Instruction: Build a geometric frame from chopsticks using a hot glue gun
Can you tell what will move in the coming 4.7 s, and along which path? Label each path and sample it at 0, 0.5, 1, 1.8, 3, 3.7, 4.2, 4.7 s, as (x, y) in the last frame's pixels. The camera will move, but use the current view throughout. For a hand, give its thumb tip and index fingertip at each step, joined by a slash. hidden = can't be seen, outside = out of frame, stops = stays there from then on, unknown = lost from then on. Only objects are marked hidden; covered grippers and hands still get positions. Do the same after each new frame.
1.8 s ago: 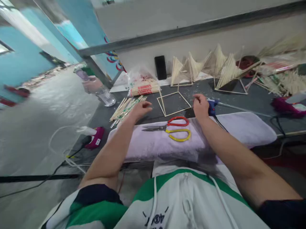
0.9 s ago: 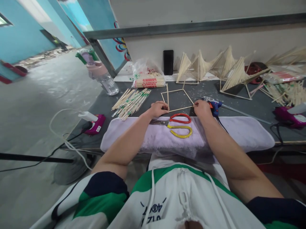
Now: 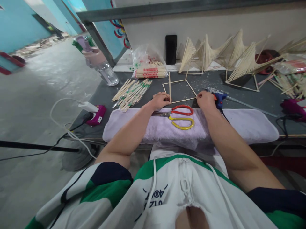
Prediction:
right hand: (198, 97)/(197, 97) (198, 97)/(197, 97) (198, 97)/(197, 97) (197, 97)/(195, 91) (196, 97)/(194, 88) (194, 99)/(192, 88) (195, 98)/(193, 87) (195, 98)/(190, 91)

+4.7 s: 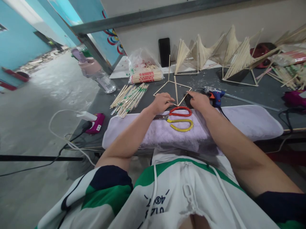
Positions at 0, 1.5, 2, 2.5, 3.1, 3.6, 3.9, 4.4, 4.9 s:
single wooden chopstick: hidden hidden hidden (145, 80) (149, 82) (150, 84) (152, 86) (159, 89) (161, 89)
right hand: (192, 99)/(187, 92) (193, 98)/(188, 96) (193, 98)/(188, 95) (194, 97)/(189, 94) (189, 99)/(185, 93) (188, 100)/(183, 90) (188, 101)/(184, 89) (186, 103)/(183, 94) (192, 97)/(189, 89)

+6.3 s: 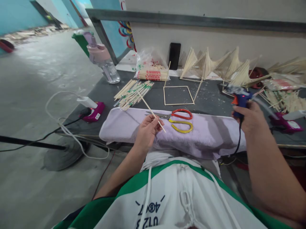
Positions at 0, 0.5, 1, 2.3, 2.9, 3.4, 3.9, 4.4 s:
single wooden chopstick: (152, 112) (159, 104) (171, 118) (161, 94) (160, 94) (157, 94) (153, 92) (164, 97)
blue hot glue gun: (240, 97) (214, 109) (204, 103) (195, 102) (193, 104) (197, 114) (195, 113) (200, 113)
left hand: (159, 118)/(158, 120) (166, 112)/(165, 111) (168, 122)/(170, 118) (163, 90)/(164, 94) (168, 95)/(165, 98) (167, 97)/(162, 96) (164, 96)/(161, 96) (168, 103)/(167, 99)
right hand: (231, 108)/(240, 104) (203, 120)/(203, 115) (192, 106)/(193, 105) (182, 109)/(184, 108) (180, 111)/(183, 111) (185, 119)/(188, 120) (185, 118)/(188, 120) (189, 118)/(191, 120)

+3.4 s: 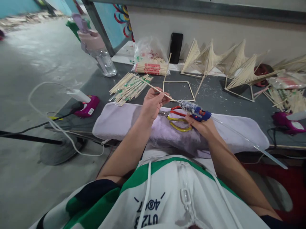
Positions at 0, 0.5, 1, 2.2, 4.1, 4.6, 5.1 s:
single wooden chopstick: (155, 88) (151, 86) (163, 93) (172, 100) stops
blue hot glue gun: (197, 112) (196, 111) (200, 110) (217, 114) stops
left hand: (165, 93)/(161, 91) (162, 91)/(159, 91) (167, 99)/(166, 95) (215, 149)/(217, 150) unknown
right hand: (184, 117)/(187, 117) (184, 116)/(187, 118) (188, 115)/(191, 118) (195, 105)/(199, 110) (202, 86)/(203, 94) unknown

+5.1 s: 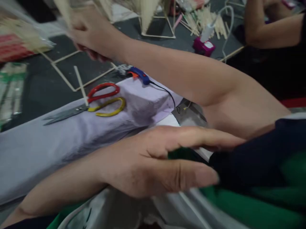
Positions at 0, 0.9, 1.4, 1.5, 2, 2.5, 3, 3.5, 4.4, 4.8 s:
single wooden chopstick: (81, 86) (80, 91) (55, 79) (43, 75) (7, 62) outside (31, 64) (15, 78) (5, 68) (18, 70)
blue hot glue gun: (136, 74) (132, 73) (135, 68) (130, 60) (38, 33) (104, 68) (90, 65) (51, 45) (71, 60) (63, 59)
right hand: (68, 36)/(78, 53) (137, 78)/(147, 79) (140, 71)/(144, 72) (138, 66)/(140, 67) (73, 65)/(71, 50) (103, 86)/(101, 81) (92, 80)/(98, 80) (61, 66)/(70, 64) (77, 78)/(80, 74) (71, 77)/(77, 75)

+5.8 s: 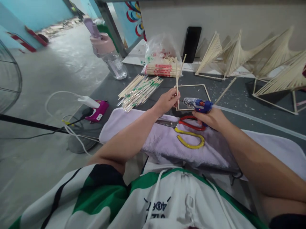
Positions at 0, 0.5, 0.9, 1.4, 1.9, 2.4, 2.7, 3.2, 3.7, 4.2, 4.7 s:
single wooden chopstick: (177, 83) (176, 83) (175, 83) (176, 83) (175, 82) (172, 82) stops
blue hot glue gun: (199, 105) (198, 110) (198, 110) (198, 111) (198, 110) (199, 110) (199, 110) (199, 110) (199, 110) (200, 109) (200, 108)
left hand: (183, 99)/(179, 98) (181, 97)/(179, 96) (180, 97)/(179, 96) (177, 97)/(179, 97) (177, 97)/(179, 96) stops

